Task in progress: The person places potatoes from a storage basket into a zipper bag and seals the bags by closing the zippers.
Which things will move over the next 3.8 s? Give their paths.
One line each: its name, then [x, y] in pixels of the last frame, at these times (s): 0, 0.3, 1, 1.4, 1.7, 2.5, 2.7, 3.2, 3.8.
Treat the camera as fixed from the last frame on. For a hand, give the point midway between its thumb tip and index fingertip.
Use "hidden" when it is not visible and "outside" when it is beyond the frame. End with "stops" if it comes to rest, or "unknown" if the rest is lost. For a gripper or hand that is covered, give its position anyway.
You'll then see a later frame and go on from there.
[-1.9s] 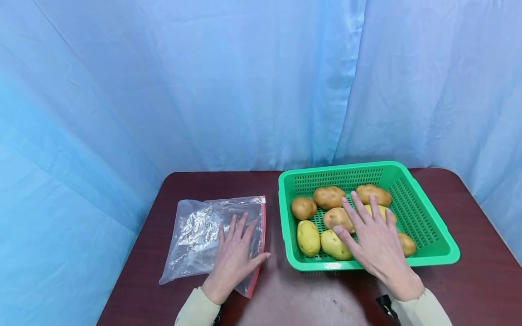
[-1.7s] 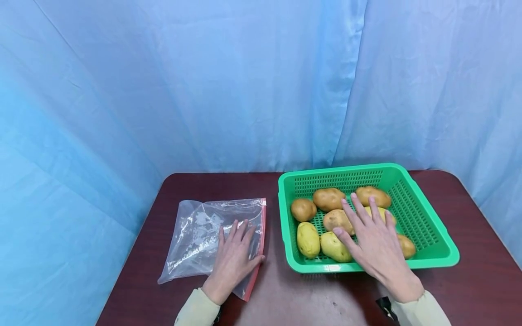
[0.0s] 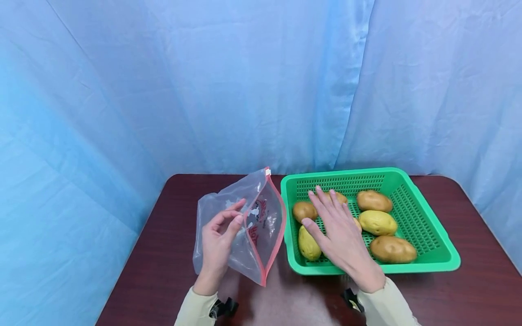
clear zipper bag with red seal: [241, 226] [248, 225] [262, 224] [258, 227] [260, 226] [261, 228] [263, 231] [262, 239] [260, 239]
left hand: [248, 216] [254, 210] [264, 201] [284, 202] [276, 201] [268, 221] [269, 221] [274, 223] [274, 225]
right hand: [310, 205] [297, 202] [293, 203] [292, 204] [299, 207] [306, 213] [304, 216] [306, 219] [330, 201]

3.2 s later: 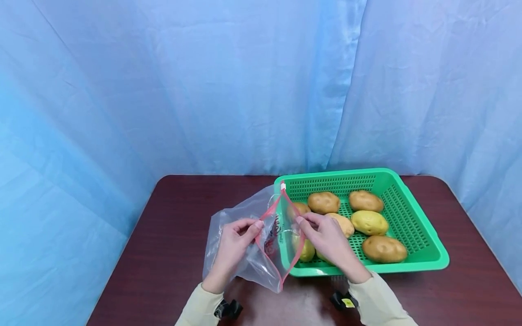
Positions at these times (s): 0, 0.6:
right hand: [299, 220] [323, 201]

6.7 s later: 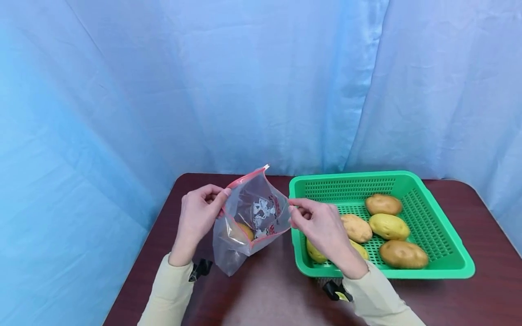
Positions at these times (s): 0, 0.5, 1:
clear zipper bag with red seal: [250, 221] [261, 224] [268, 227]
left hand: [234, 194] [254, 208] [264, 207]
right hand: [291, 204] [307, 210] [311, 215]

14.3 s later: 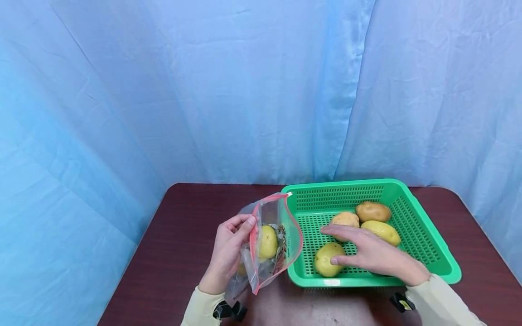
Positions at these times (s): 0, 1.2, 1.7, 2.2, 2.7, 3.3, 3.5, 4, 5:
yellow potato with dark spots: [329, 259] [329, 261] [329, 262] [332, 251] [334, 249] [336, 237] [334, 235] [321, 233] [281, 233]
right hand: [328, 244] [324, 256] [324, 260] [328, 249] [330, 245] [334, 236] [332, 234] [322, 232] [283, 233]

